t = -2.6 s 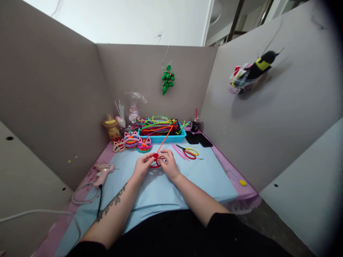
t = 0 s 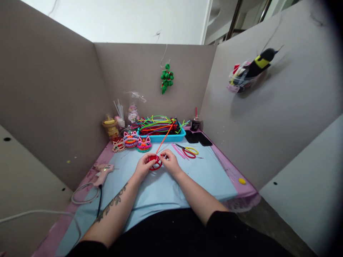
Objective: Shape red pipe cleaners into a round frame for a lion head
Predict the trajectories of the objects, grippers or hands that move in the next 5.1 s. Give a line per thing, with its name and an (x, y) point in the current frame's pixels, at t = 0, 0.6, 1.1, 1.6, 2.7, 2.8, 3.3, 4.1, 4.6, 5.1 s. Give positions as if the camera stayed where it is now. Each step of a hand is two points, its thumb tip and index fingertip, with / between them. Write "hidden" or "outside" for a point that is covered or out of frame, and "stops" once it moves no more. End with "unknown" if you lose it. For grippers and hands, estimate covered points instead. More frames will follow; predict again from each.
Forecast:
round red pipe cleaner frame: (155, 162) (157, 159) (154, 155) (157, 155) (155, 158) (155, 157) (158, 155) (156, 158) (154, 163) (152, 167)
left hand: (156, 160)/(156, 155) (152, 157)/(150, 151) (157, 160)/(154, 165) (155, 159)/(152, 157) (156, 159)/(153, 151) (156, 159)/(153, 151) (154, 157)/(148, 149) (151, 156)/(149, 149) (148, 154)/(151, 152) (150, 159)/(152, 155)
right hand: (160, 157)/(160, 158) (162, 153)/(161, 156) (159, 155)/(158, 157) (162, 153)/(161, 155) (161, 155)/(160, 156) (160, 155)/(161, 156) (164, 151)/(166, 153) (162, 154)/(164, 154) (160, 159)/(161, 158) (157, 163)/(159, 163)

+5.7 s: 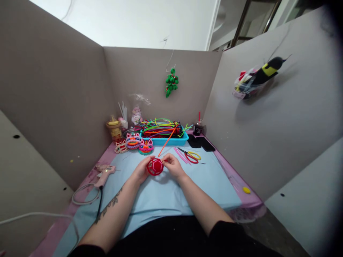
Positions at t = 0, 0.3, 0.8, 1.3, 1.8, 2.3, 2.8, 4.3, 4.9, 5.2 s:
round red pipe cleaner frame: (155, 166) (163, 158) (157, 160) (158, 162) (160, 159) (158, 158) (157, 161) stops
left hand: (152, 158)/(155, 157) (155, 160)/(152, 156) (159, 163)/(158, 156) (159, 162)/(157, 156) (157, 161)/(153, 154) (158, 161)/(153, 155) (159, 162)/(154, 154) (158, 162)/(153, 153) (154, 160)/(152, 155) (155, 160)/(152, 155)
right hand: (162, 162)/(164, 162) (167, 155)/(169, 156) (161, 158)/(163, 159) (161, 159)/(164, 160) (165, 156)/(166, 157) (162, 159)/(162, 159) (162, 159)/(162, 160) (158, 163)/(160, 165) (160, 163)/(158, 160) (161, 165)/(158, 162)

